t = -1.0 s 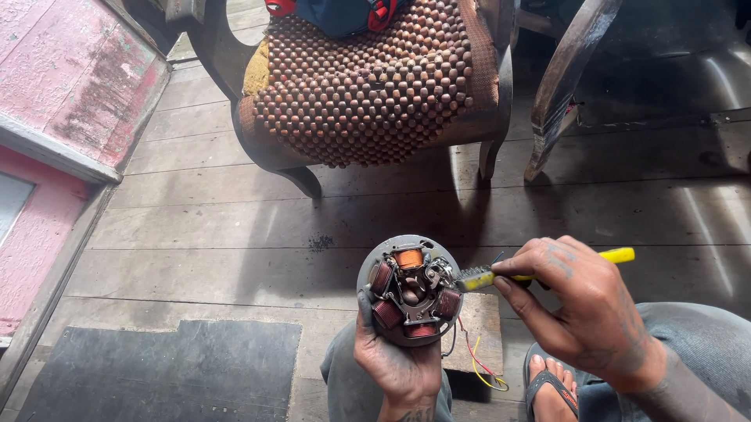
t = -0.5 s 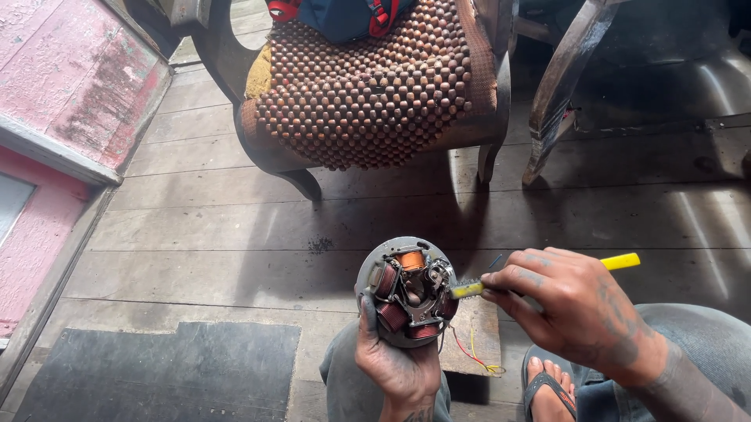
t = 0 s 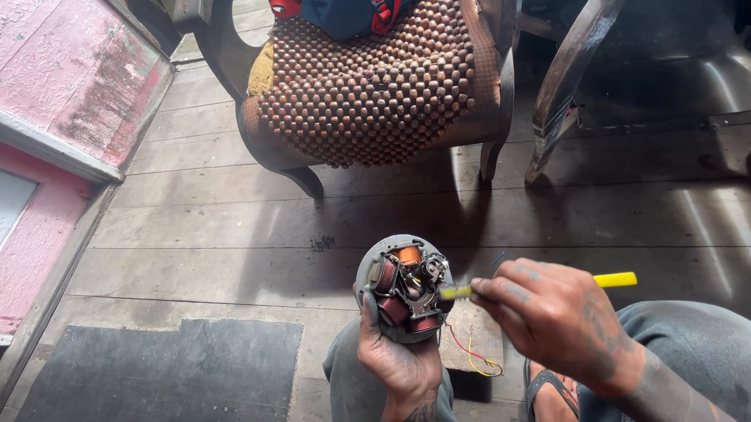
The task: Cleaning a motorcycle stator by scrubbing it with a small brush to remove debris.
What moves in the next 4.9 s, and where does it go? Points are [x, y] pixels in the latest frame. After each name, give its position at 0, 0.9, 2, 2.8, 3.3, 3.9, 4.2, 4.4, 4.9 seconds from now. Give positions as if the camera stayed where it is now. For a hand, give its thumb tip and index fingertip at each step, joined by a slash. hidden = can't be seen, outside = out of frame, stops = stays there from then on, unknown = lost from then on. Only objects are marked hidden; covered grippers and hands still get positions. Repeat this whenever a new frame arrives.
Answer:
round motorcycle stator with copper coils: [405, 288] [405, 289] [409, 290] [407, 292] [394, 287] [376, 292] stops
small yellow-handled brush: [539, 286] [537, 288] [536, 291] [541, 314] [510, 326] [494, 337] [490, 335] [495, 336] [495, 331]
left hand: [365, 298]/[388, 262] [363, 294]/[382, 262] [370, 290]/[386, 265] [364, 294]/[389, 268] [348, 301]/[363, 273] [335, 319]/[348, 283] stops
right hand: [480, 303]/[477, 294] [475, 303]/[474, 294] [476, 302]/[476, 297] [471, 310]/[488, 321] [457, 330]/[463, 325] [451, 330]/[459, 330] stops

